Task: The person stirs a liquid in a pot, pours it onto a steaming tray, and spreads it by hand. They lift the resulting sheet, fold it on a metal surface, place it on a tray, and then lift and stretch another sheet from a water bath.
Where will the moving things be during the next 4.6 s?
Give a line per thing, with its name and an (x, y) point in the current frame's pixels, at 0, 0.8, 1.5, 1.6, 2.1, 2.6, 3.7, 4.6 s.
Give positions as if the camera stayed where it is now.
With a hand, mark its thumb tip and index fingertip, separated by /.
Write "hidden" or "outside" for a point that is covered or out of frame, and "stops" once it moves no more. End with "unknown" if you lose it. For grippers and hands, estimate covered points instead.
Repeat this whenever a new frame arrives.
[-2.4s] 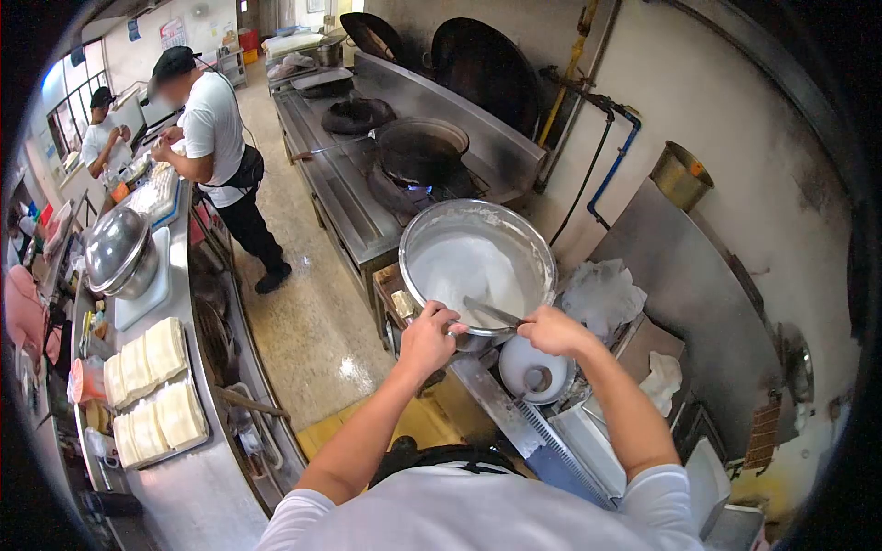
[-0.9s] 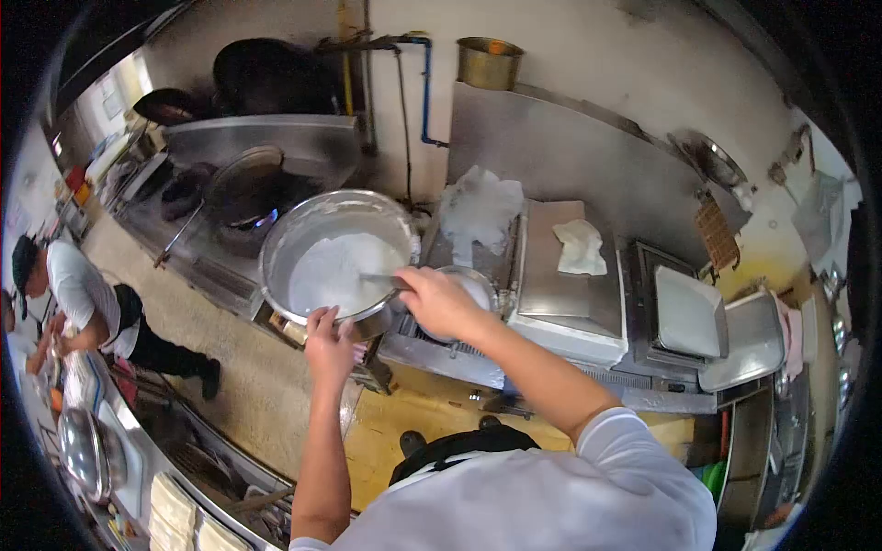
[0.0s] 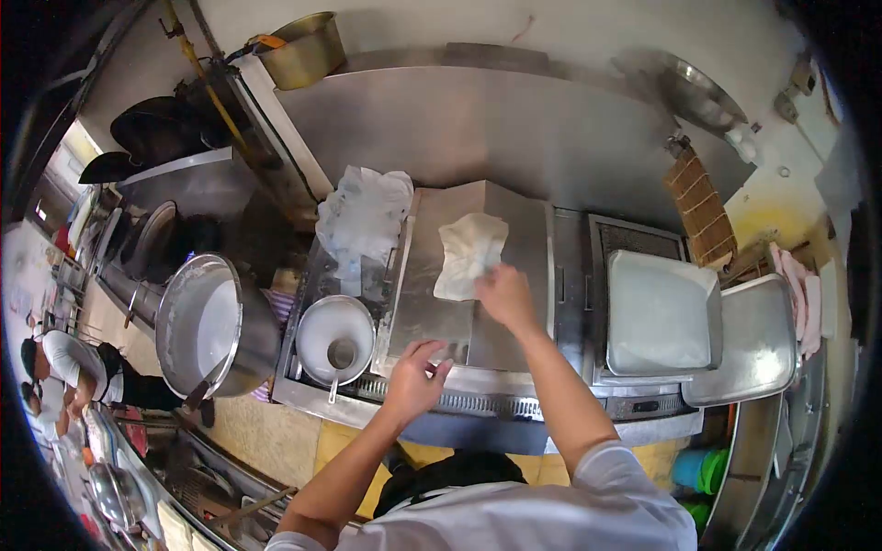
peaked stainless steel steamer lid: (471, 282) (467, 275) (252, 407) (225, 448) outside outside stops
small folded white towel: (469, 253) (465, 253) (226, 442) (204, 484) outside outside outside outside
left hand: (450, 365)/(445, 345) (377, 407)/(368, 391) (289, 548)/(272, 536) outside outside outside outside outside
right hand: (479, 282)/(490, 277) (469, 255)/(482, 249) (240, 477)/(249, 470) (217, 513)/(220, 506) outside outside outside outside

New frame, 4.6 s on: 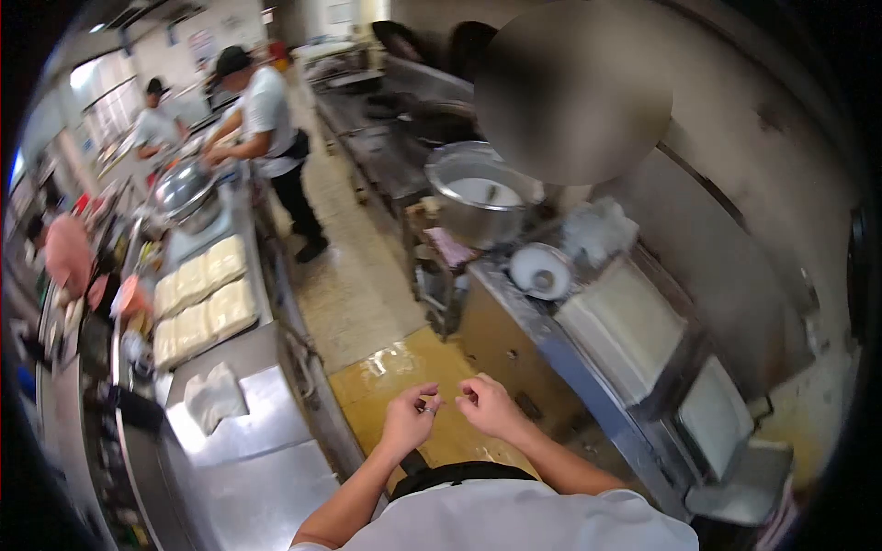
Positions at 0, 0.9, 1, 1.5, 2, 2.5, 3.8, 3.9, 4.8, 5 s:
white steaming cloth with rice sheet: (623, 328) (623, 328) (623, 328) (623, 328) (623, 328) (623, 328) (623, 328) (623, 328) (627, 323) (637, 309)
left hand: (438, 399)/(434, 388) (652, 443)/(652, 434) (656, 441)/(656, 432) (661, 391)/(660, 385) (669, 381)/(668, 377) (660, 413)/(659, 408) (629, 297)/(625, 295) (627, 269)/(624, 268) (630, 244)/(629, 243) (631, 231)/(631, 229)
right hand: (459, 400)/(463, 388) (652, 447)/(653, 442) (655, 445)/(655, 441) (665, 398)/(666, 395) (672, 416)/(679, 417) (659, 424)/(669, 417) (689, 358)/(691, 358) (693, 334)/(694, 335) (694, 322)/(694, 322) (708, 319)/(710, 319)

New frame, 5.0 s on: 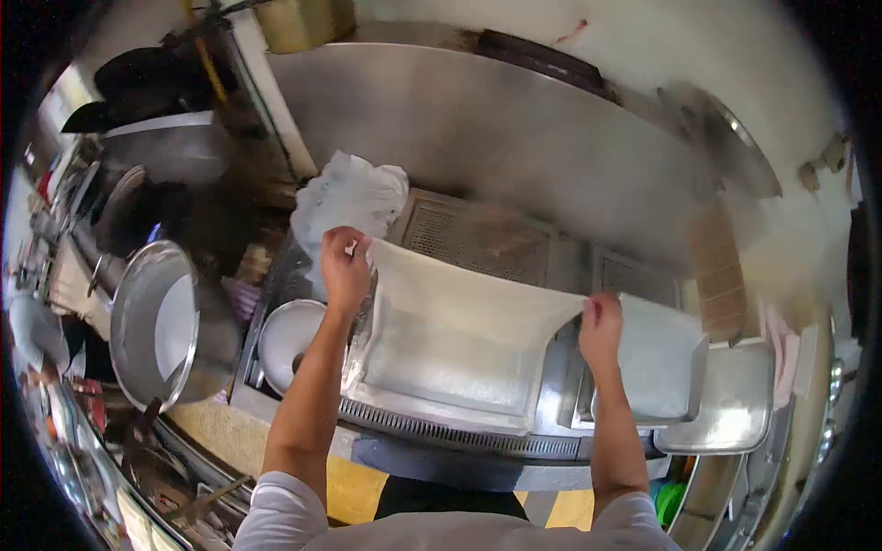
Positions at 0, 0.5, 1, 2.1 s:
white steaming cloth with rice sheet: (452, 337) (445, 511) outside hidden
left hand: (363, 243)/(359, 240) (235, 545)/(234, 548) unknown
right hand: (589, 304)/(592, 301) (617, 499)/(622, 496) unknown

